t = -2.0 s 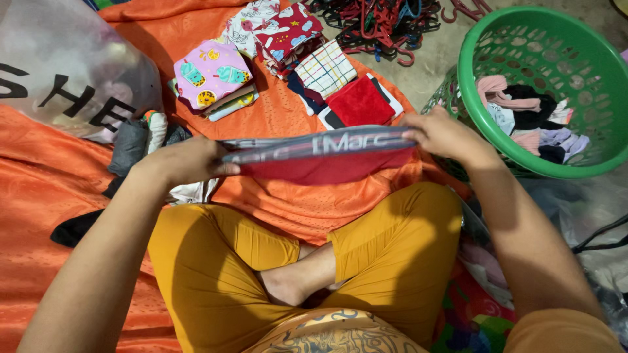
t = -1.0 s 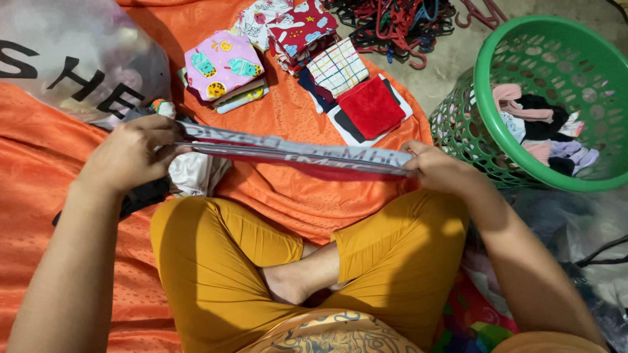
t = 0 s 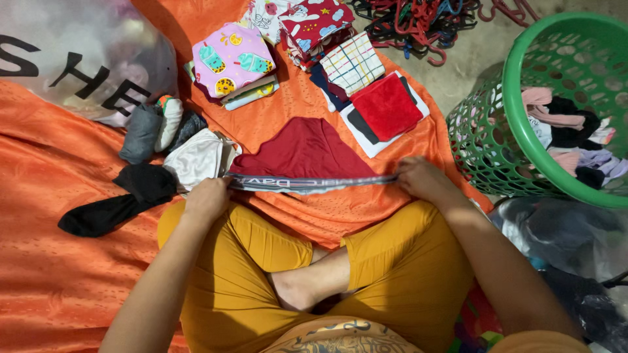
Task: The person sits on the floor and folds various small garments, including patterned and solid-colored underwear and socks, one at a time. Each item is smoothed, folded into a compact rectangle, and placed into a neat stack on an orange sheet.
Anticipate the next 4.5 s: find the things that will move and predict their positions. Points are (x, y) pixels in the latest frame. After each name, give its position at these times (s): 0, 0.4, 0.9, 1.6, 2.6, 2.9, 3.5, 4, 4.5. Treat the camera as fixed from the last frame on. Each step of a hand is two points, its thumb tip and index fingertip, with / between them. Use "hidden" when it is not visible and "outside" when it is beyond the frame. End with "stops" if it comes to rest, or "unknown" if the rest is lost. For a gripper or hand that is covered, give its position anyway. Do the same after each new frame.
red briefs with gray waistband: (306, 160) (308, 153) (305, 146) (305, 143) (314, 157) (315, 158) (315, 156) (313, 165) (311, 155)
left hand: (232, 191)/(229, 182) (229, 168)/(224, 169) (283, 175)/(289, 156) (260, 148)/(261, 130) (249, 149)/(244, 142) (242, 138)/(225, 121) (327, 171)/(331, 161) (307, 181)/(313, 170) (284, 174)/(298, 158)
right hand: (402, 187)/(403, 184) (386, 169)/(391, 173) (342, 174)/(341, 156) (349, 154)/(347, 143) (385, 157)/(387, 150) (390, 164)/(385, 156) (356, 149)/(353, 146) (323, 153)/(316, 134) (322, 175)/(318, 170)

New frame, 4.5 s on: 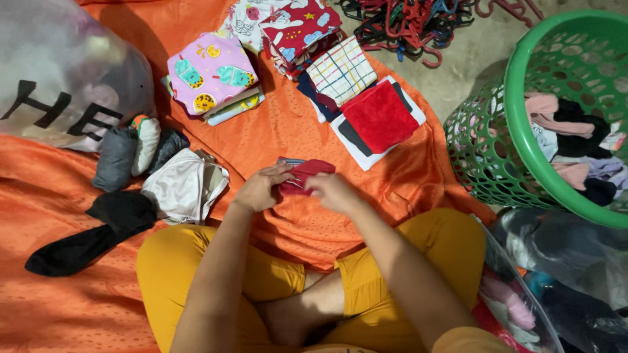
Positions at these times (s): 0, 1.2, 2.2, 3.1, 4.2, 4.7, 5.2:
red briefs with gray waistband: (304, 175) (314, 175) (327, 184) (318, 225) (319, 219) (309, 228) (331, 239)
left hand: (276, 195)/(291, 178) (310, 161)/(312, 170) (315, 194)/(295, 182) (273, 207)/(294, 203) (299, 212)/(315, 203) (271, 199)/(291, 208) (288, 217)/(291, 215)
right hand: (317, 194)/(312, 189) (314, 176)/(311, 166) (349, 182)/(338, 176) (371, 204)/(355, 206) (345, 204)/(345, 202) (353, 219)/(340, 206) (380, 209)/(362, 216)

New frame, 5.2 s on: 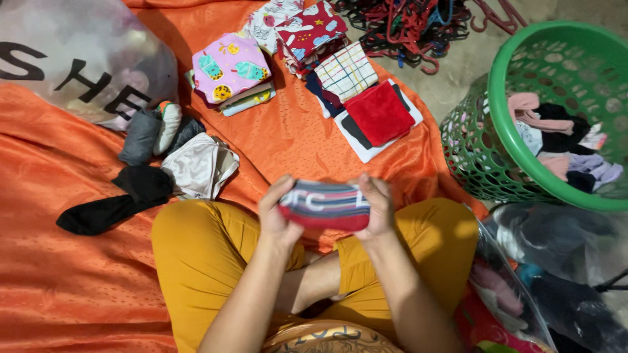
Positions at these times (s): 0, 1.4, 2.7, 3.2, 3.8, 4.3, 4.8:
red briefs with gray waistband: (325, 205) (159, 143) stops
light blue underwear: (529, 136) (529, 136) (497, 141) outside (400, 154) (330, 159) (353, 176)
left hand: (288, 179)/(291, 180) (234, 161)/(219, 139) (502, 185)/(520, 173) (529, 169)/(504, 100) (334, 138)/(360, 128) (342, 167)/(364, 125) (301, 163)/(294, 134)
right hand: (366, 176)/(351, 184) (308, 190)/(306, 186) (507, 142)/(513, 130) outside (461, 113)/(463, 90) (360, 161)/(363, 131) (411, 154)/(405, 156)

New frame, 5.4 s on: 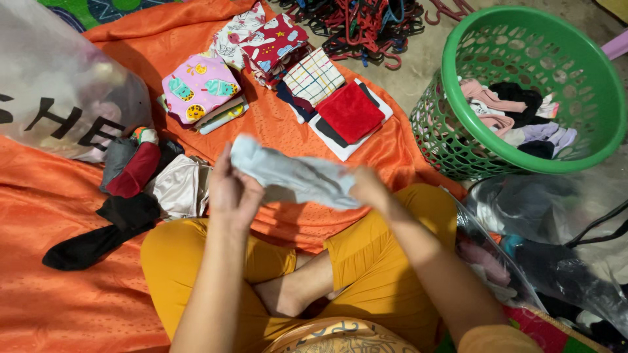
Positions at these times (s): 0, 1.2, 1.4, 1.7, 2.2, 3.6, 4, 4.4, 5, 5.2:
light blue underwear: (292, 176) (300, 178) (293, 158) (276, 187) (284, 151) (296, 191) (292, 178) (287, 189) (282, 177) (285, 177)
left hand: (226, 145)/(245, 139) (238, 175)/(225, 179) (227, 189)/(209, 182) (262, 161)/(267, 183) (239, 162)/(286, 152) (223, 212)/(225, 196) (212, 198)/(206, 190) (221, 189)/(202, 192) (223, 212)/(231, 203) (229, 207)/(231, 202)
right hand: (352, 192)/(340, 176) (365, 169)/(365, 162) (376, 145)/(379, 142) (326, 118)/(323, 108) (284, 183)/(273, 170) (383, 153)/(377, 149) (391, 166)/(391, 160) (366, 150)/(363, 136) (360, 189)/(351, 187) (357, 195)/(352, 187)

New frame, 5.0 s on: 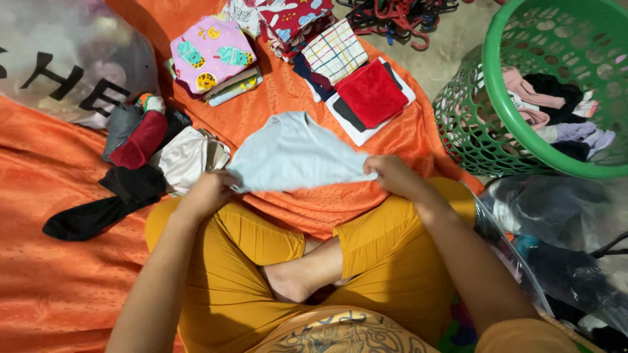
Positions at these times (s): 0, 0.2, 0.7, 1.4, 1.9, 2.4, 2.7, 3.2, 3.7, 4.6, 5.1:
light blue underwear: (297, 157) (299, 157) (294, 155) (294, 147) (295, 143) (297, 142) (296, 153) (302, 151) (297, 159) (305, 134) (324, 138)
left hand: (233, 191)/(241, 182) (238, 185)/(239, 180) (234, 172)/(234, 154) (240, 163)/(242, 162) (281, 174)/(290, 162) (248, 149)/(244, 140) (242, 134)/(225, 124) (316, 164)/(319, 155) (289, 159)/(295, 150) (296, 138)/(287, 150) (318, 161)/(305, 148)
right hand: (377, 175)/(368, 172) (371, 180)/(367, 172) (360, 157)/(351, 150) (351, 148)/(346, 147) (326, 174)/(319, 156) (361, 144)/(356, 136) (357, 150)/(353, 139) (330, 144)/(326, 144) (312, 153)/(295, 133) (297, 152)/(298, 133) (318, 139)/(318, 130)

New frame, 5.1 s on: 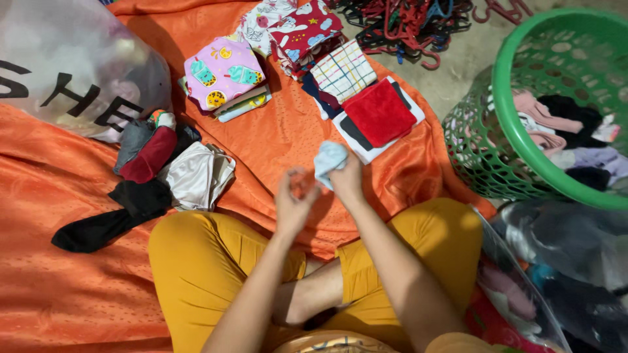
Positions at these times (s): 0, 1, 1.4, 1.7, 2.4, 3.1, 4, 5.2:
light blue underwear: (330, 162) (338, 207) (314, 198) (306, 203) (303, 205) (177, 173) (191, 174) (191, 174)
lavender underwear: (601, 160) (601, 160) (601, 160) (601, 160) (601, 160) (601, 160) (561, 164) (422, 167)
left hand: (322, 187)/(309, 173) (324, 201)/(328, 186) (289, 169)/(302, 182) (282, 178)/(292, 180) (280, 193)/(290, 198) (205, 194)/(184, 173) (523, 192)/(555, 170) (401, 159)/(404, 146)
right hand: (324, 163)/(324, 154) (363, 187)/(353, 181) (321, 207)/(322, 196) (333, 181)/(335, 179) (334, 172)/(327, 172) (285, 203)/(280, 197) (586, 163)/(587, 152) (441, 184)/(447, 166)

